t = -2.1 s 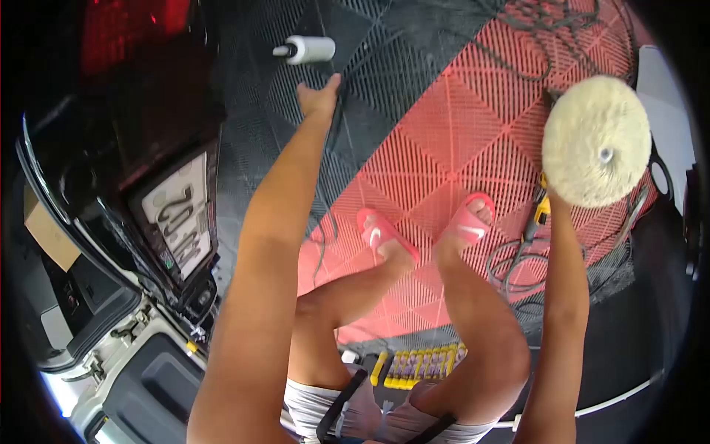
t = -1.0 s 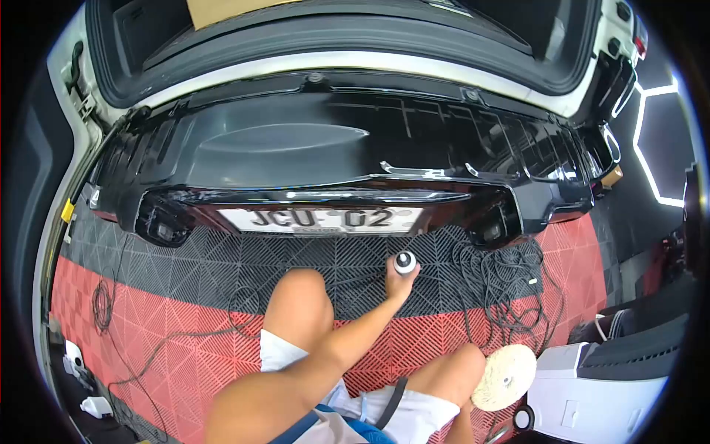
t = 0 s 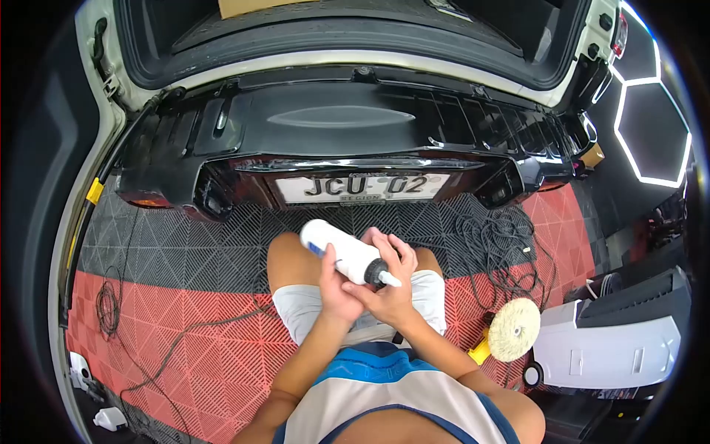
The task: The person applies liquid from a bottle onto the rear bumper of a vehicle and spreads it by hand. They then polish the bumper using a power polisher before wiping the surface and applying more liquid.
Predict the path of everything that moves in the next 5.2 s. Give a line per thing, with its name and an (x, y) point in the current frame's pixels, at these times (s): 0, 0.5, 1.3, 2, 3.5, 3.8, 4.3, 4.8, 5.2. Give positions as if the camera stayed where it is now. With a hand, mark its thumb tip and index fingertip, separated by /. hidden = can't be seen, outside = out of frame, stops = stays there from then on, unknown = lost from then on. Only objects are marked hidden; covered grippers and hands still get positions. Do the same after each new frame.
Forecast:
white squeeze bottle of polish with black nozzle cap: (346, 253) (288, 229) (282, 235) (270, 257) (265, 259) (264, 260) (263, 260) (274, 252) (293, 253)
left hand: (325, 244)/(363, 235) (319, 231)/(291, 207) (298, 231)/(280, 213) (263, 252)/(273, 243) (258, 255)/(268, 245) (256, 256)/(269, 244) (257, 256)/(268, 244) (285, 249)/(273, 238) (310, 251)/(295, 239)
right hand: (349, 284)/(378, 237) (373, 244)/(356, 230) (369, 250)/(351, 239) (367, 142)/(406, 114) (326, 153)/(364, 113) (278, 195)/(300, 144) (240, 175)/(263, 118) (339, 249)/(347, 236) (349, 256)/(347, 248)

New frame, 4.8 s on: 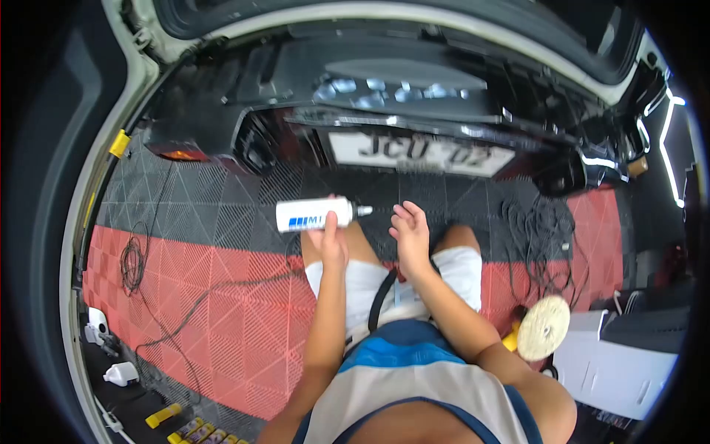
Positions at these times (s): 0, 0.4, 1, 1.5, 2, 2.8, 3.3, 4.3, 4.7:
white squeeze bottle of polish with black nozzle cap: (317, 214) (343, 218) (344, 214) (314, 211) (308, 207) stops
left hand: (331, 212)/(318, 199) (359, 217)/(342, 201) (359, 214)/(345, 200) (311, 208)/(320, 199) (311, 205)/(315, 197) (306, 206)/(313, 197) stops
right hand: (391, 217)/(399, 204) (398, 226)/(396, 217) (395, 229)/(392, 220) (462, 167)/(483, 124) (434, 147)/(445, 99) (432, 131)/(448, 88) (345, 129)/(371, 80) (312, 141)/(306, 79) (460, 155)/(478, 94)

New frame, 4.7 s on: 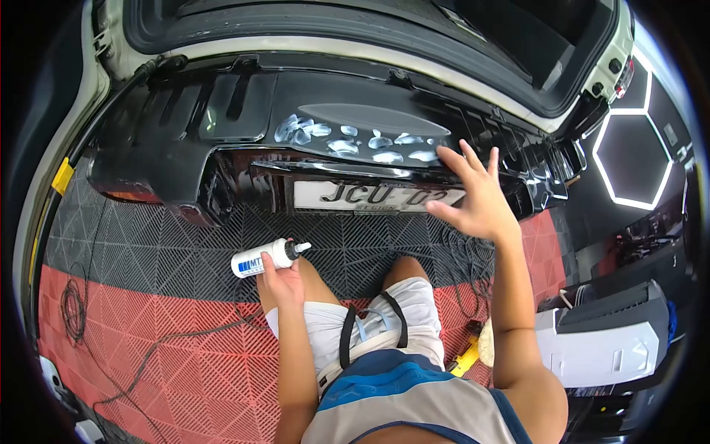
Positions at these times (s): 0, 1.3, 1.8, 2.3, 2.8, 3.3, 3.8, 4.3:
white squeeze bottle of polish with black nozzle cap: (265, 258) (398, 250) (433, 226) (407, 209) (428, 217) hidden hidden hidden
yellow power polisher with wool pad: (475, 351) (475, 351) (475, 351) (475, 351) (482, 345) (506, 344) (568, 324) (530, 273)
left hand: (260, 255)/(268, 243) (387, 231)/(395, 239) (429, 215)/(435, 223) (404, 201)/(409, 205) (433, 264)/(432, 265) (470, 345)/(461, 321) (591, 308)/(587, 292) (582, 221)/(571, 207)
right hand: (432, 202)/(450, 144) (511, 317)/(528, 315) (493, 345)/(509, 339) (474, 356)/(492, 351) (455, 344)/(464, 341) (518, 349)/(495, 351) (547, 340)/(505, 364) (558, 403)/(529, 400)

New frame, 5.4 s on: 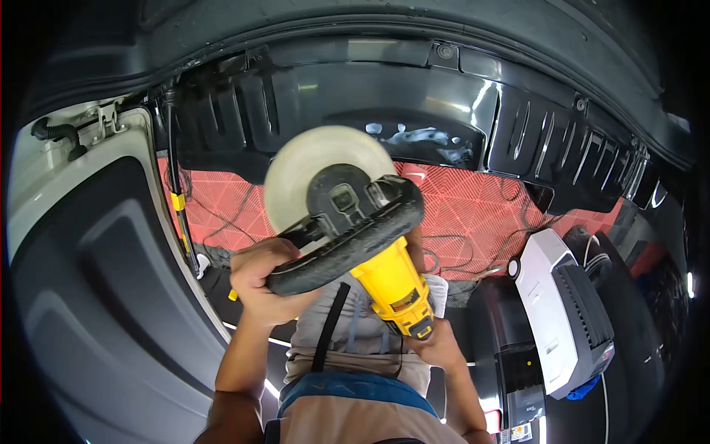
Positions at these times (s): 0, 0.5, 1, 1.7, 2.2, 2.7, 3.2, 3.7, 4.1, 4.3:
yellow power polisher with wool pad: (372, 246) (437, 238) (405, 227) (358, 229) (453, 240) (401, 229) (472, 232) (441, 231) (399, 223) (460, 223)
left hand: (322, 274)/(299, 265) (384, 261)/(362, 246) (353, 253)/(326, 238) (307, 250)/(278, 246) (396, 257)/(376, 240) (319, 253)/(306, 238) (407, 252)/(389, 244) (381, 255)/(363, 247) (329, 252)/(316, 246) (413, 257)/(400, 242)
right hand: (408, 340)/(408, 325) (462, 347)/(462, 333) (452, 341)/(450, 325) (421, 335)/(421, 318) (477, 351)/(480, 336) (469, 338)/(476, 322) (529, 353)/(537, 336) (502, 340)/(503, 320) (468, 320)/(473, 305) (515, 321)/(512, 306)

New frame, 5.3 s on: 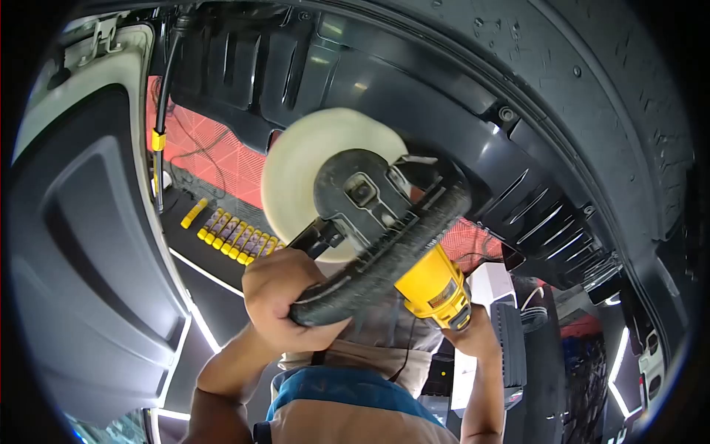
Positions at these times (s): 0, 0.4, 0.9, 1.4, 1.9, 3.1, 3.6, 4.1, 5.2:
yellow power polisher with wool pad: (390, 238) (419, 253) (414, 256) (436, 268) (354, 245) (365, 258) (382, 266) (382, 272) (401, 274)
left hand: (351, 299)/(327, 292) (376, 299)/(366, 297) (356, 296)/(341, 301) (379, 306)/(364, 299) (297, 291)/(284, 297) (319, 297)/(309, 292) (334, 282)/(329, 284) (336, 273)/(329, 268) (377, 289)/(354, 288)
right hand: (440, 327)/(441, 311) (478, 335)/(481, 323) (460, 340)/(466, 326) (465, 352)/(470, 336) (405, 320)/(413, 305) (379, 338)/(389, 329) (376, 339)/(387, 332) (375, 352)/(387, 342) (382, 350)/(396, 343)

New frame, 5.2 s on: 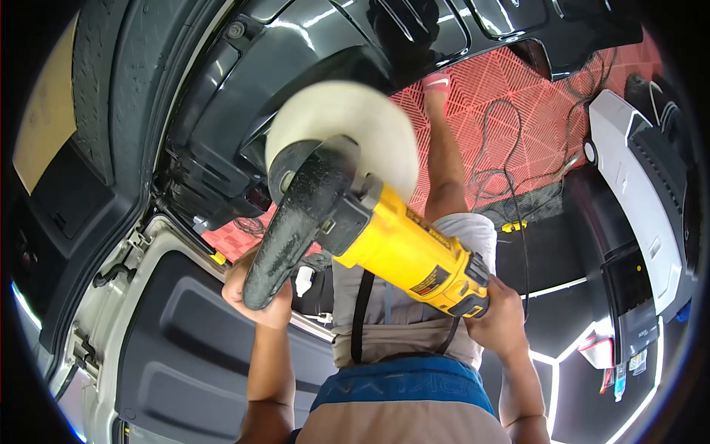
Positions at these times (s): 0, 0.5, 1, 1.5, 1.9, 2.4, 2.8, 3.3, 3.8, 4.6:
yellow power polisher with wool pad: (371, 218) (372, 219) (301, 211) (322, 198) (333, 181) (284, 214) (341, 215) (322, 203) (301, 213) (340, 218)
left hand: (281, 260)/(271, 269) (287, 260)/(272, 253) (259, 269)/(248, 268) (289, 269)/(273, 264) (302, 270)/(282, 263) (256, 285)/(249, 280) (305, 289)/(297, 288) (279, 288)/(274, 290) (267, 291)/(258, 285) (293, 292)/(281, 305)
right hand: (469, 311)/(482, 293) (486, 317)/(500, 301) (474, 279)/(480, 245) (539, 272)/(546, 232) (582, 236)/(588, 195) (437, 220)/(428, 184) (503, 230)/(502, 201) (508, 229)/(499, 194) (461, 225)/(455, 195) (492, 225)/(490, 212)

